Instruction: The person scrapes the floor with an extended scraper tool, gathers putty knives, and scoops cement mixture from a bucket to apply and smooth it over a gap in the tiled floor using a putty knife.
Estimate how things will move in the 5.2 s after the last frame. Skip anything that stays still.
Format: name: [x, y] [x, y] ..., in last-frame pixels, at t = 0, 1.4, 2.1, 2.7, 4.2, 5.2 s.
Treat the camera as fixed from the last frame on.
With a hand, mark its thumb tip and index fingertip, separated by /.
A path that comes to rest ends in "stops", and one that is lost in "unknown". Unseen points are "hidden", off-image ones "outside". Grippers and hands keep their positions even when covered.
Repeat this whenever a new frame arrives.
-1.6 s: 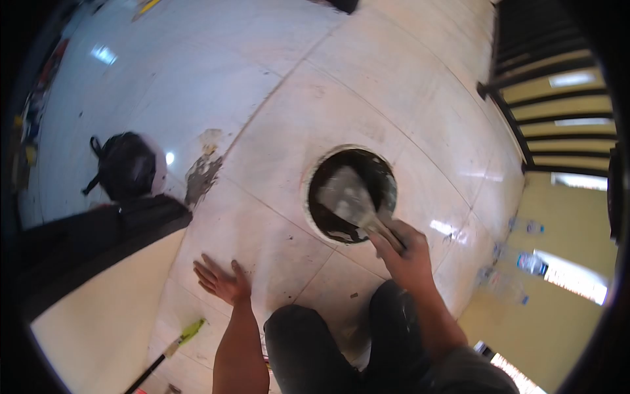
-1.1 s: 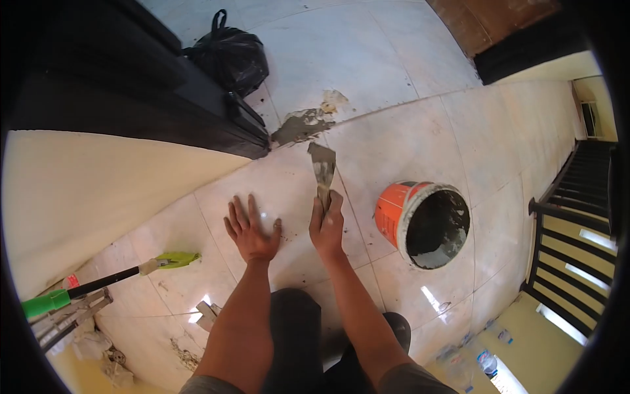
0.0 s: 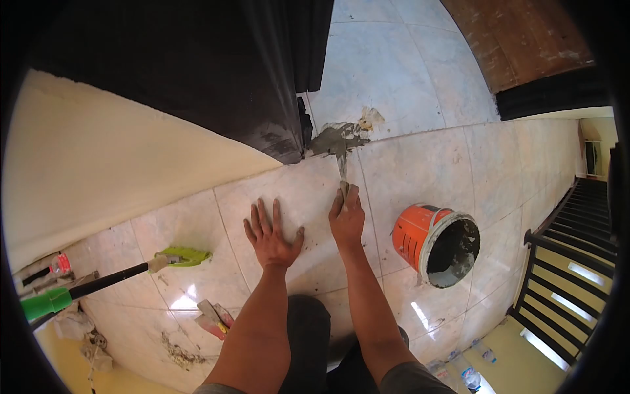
metal putty knife: [343, 171] [345, 170] [351, 168] [345, 167] [351, 164] [366, 159]
right hand: [341, 194]/[346, 188] [342, 192]/[348, 186] [351, 191]/[356, 185] [348, 194]/[353, 182] [354, 192]/[350, 173] [361, 188]/[366, 168]

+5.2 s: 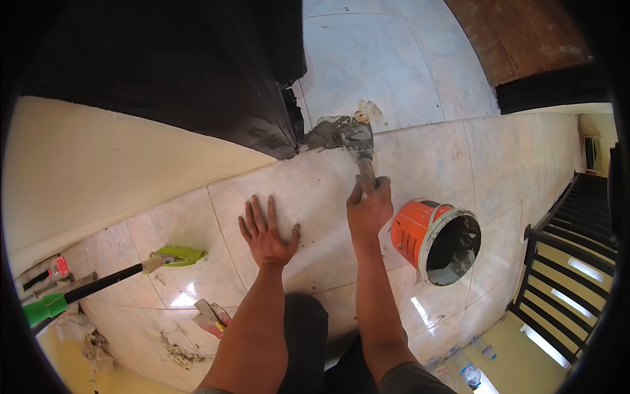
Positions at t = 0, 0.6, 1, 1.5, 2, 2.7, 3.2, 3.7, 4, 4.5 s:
metal putty knife: [362, 154] [342, 155] [337, 153] [355, 156] [345, 156] [333, 143] [355, 160] [347, 150] [351, 129] [358, 123]
right hand: [358, 184]/[363, 163] [340, 173]/[344, 171] [340, 171]/[343, 170] [353, 177]/[358, 161] [342, 177]/[348, 170] [337, 170]/[337, 153] [360, 183]/[370, 164] [371, 155]/[364, 145] [366, 129]/[361, 126] [380, 124]/[372, 122]

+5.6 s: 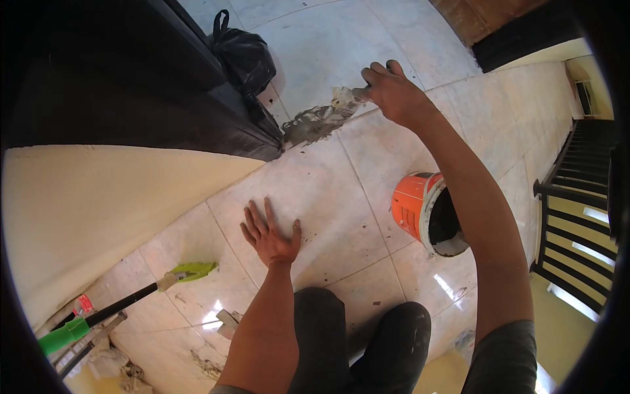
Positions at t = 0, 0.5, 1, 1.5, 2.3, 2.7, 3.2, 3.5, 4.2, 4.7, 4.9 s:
metal putty knife: [346, 100] [337, 106] [318, 118] [323, 106] [331, 110] [328, 107] [342, 102] [329, 94] [322, 153] [292, 163] [305, 168]
right hand: [377, 97]/[362, 96] [357, 98]/[352, 100] [329, 108]/[324, 108] [337, 97]/[331, 85] [348, 109]/[345, 94] [341, 109]/[337, 94] [357, 107]/[356, 91] [338, 102]/[348, 93] [315, 177]/[324, 162] [284, 189]/[291, 178] [300, 195]/[299, 183]

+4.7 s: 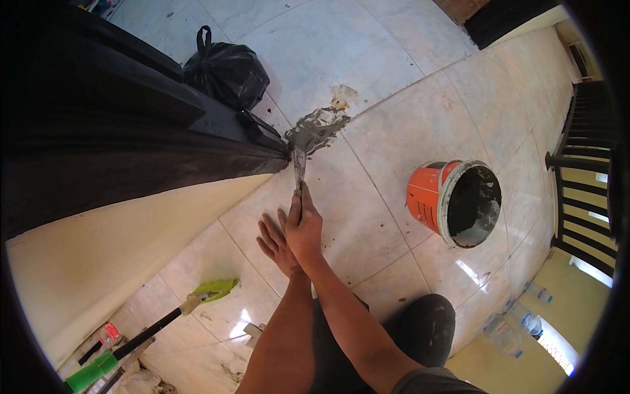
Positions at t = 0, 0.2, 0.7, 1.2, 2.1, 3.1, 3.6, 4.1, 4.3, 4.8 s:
metal putty knife: [299, 171] [314, 174] [327, 148] [324, 168] [328, 135] [318, 138] [319, 137] [345, 130] [356, 135] [346, 138]
left hand: [298, 227]/[277, 211] [301, 227]/[277, 212] [312, 232]/[277, 211] unknown
right hand: [295, 200]/[300, 187] [312, 203]/[310, 190] [327, 174]/[334, 154] [324, 198]/[328, 174] [333, 163]/[334, 142] [332, 155]/[331, 154] [337, 155]/[337, 155] [355, 147]/[362, 139] [366, 149]/[367, 151] [356, 155]/[359, 155]

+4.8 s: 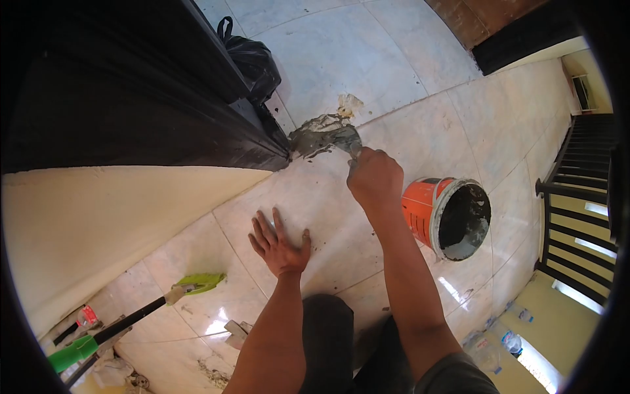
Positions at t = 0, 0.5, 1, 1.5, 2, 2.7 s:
metal putty knife: [350, 145] [325, 155] [357, 148] [305, 168] [327, 157] [324, 158]
right hand: [358, 162]/[361, 163] [320, 170]/[322, 180] [355, 162]/[361, 170] [296, 189]/[300, 184] [326, 175]/[326, 167] [321, 179]/[323, 169]

